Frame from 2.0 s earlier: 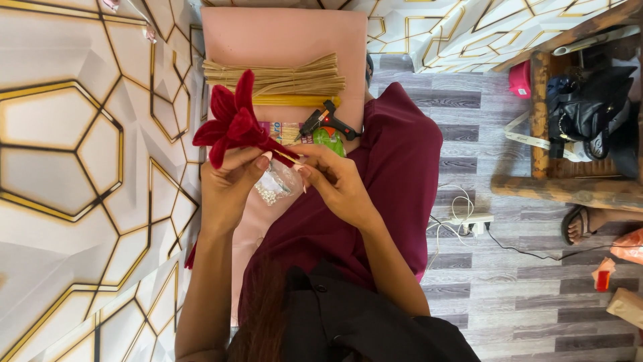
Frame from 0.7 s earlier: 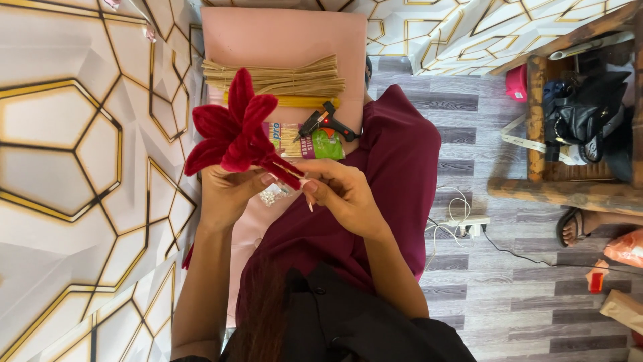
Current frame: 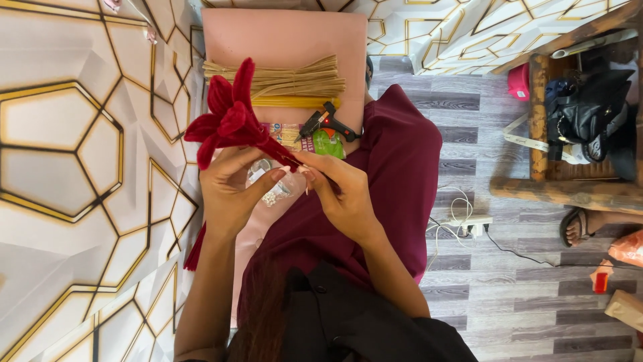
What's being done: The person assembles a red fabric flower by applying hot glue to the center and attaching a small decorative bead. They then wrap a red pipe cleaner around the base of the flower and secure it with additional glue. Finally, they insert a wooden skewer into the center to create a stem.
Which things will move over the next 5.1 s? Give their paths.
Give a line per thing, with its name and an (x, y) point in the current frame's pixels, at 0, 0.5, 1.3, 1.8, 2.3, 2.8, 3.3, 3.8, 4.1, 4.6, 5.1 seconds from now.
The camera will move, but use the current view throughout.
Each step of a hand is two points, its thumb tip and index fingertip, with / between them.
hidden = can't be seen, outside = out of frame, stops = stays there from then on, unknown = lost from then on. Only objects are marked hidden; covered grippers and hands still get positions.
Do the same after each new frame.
red fabric flower on a wooden skewer: (235, 125) (234, 124) (234, 122) (234, 130) (232, 139) (244, 160) (244, 164) (247, 155) (246, 145) (258, 140) (275, 133)
left hand: (285, 172)/(273, 146) (283, 168)/(268, 146) (285, 169)/(275, 143) (273, 160)/(276, 152) (274, 159)/(281, 158) (285, 172)/(289, 167) (289, 175)/(288, 166) (296, 167)/(276, 153) (301, 162)/(276, 146) (299, 166)/(281, 153) (313, 184)/(306, 173)
right hand: (304, 169)/(292, 150) (308, 169)/(295, 152) (318, 159)/(292, 147) (315, 166)/(290, 156) (305, 177)/(300, 157) (303, 171)/(307, 157) (308, 163)/(300, 168) (312, 156)/(298, 153) (296, 169)/(286, 172) (301, 178)/(301, 194) (308, 176)/(309, 192)

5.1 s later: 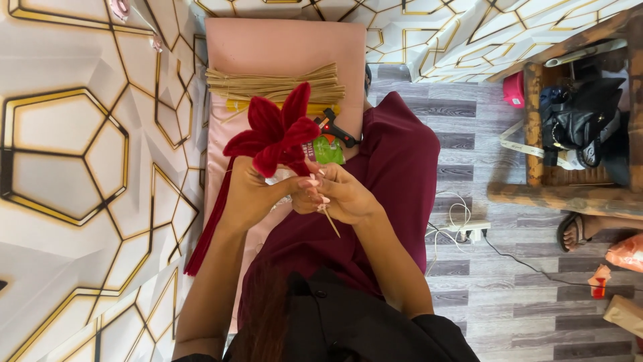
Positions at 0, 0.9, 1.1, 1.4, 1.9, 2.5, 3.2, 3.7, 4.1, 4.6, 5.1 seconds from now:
red fabric flower on a wooden skewer: (277, 139) (283, 133) (278, 134) (279, 168) (306, 213) (324, 208) (280, 183) (284, 182) (303, 196) (296, 168) (307, 161)
left hand: (315, 189)/(308, 178) (312, 175)/(304, 170) (316, 179)/(308, 169) (322, 186)/(315, 169) (320, 223)/(315, 200) (328, 210)/(323, 197) (309, 178)/(298, 156) (319, 177)/(307, 160) (320, 195)/(306, 184) (320, 195)/(314, 179) (305, 191)/(301, 164)
right hand: (310, 181)/(311, 197) (315, 183)/(305, 200) (314, 182)/(314, 204) (317, 194)/(322, 220) (325, 205)/(325, 219) (322, 199)/(323, 211) (312, 194)/(316, 212) (317, 191)/(319, 210) (321, 190)/(324, 207) (327, 178)/(320, 190) (334, 180)/(325, 195)

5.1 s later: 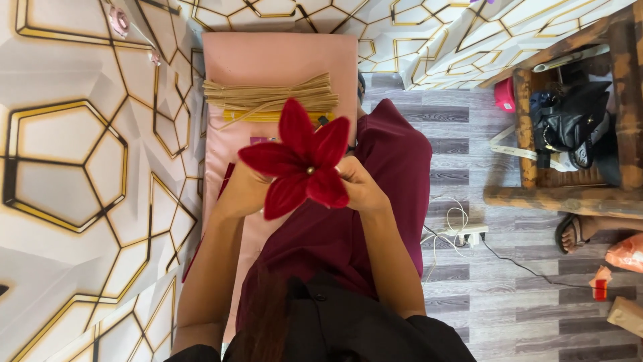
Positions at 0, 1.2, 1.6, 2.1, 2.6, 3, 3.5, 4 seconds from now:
red fabric flower on a wooden skewer: (302, 164) (296, 152) (256, 137) (247, 124) (278, 132) (267, 132) (258, 163) (272, 195)
left hand: (301, 194)/(296, 168) (311, 172)/(292, 174) (291, 169)/(283, 151) (284, 150)/(269, 140) (291, 154)/(281, 163) (279, 151)/(271, 164) (259, 152)/(251, 155) (273, 155)/(276, 165)
right hand: (328, 182)/(321, 197) (317, 178)/(315, 188) (321, 186)/(318, 193) (337, 154)/(334, 170) (286, 155)/(291, 157) (309, 157)/(307, 157) (398, 130)/(406, 129) (395, 139)/(400, 143)

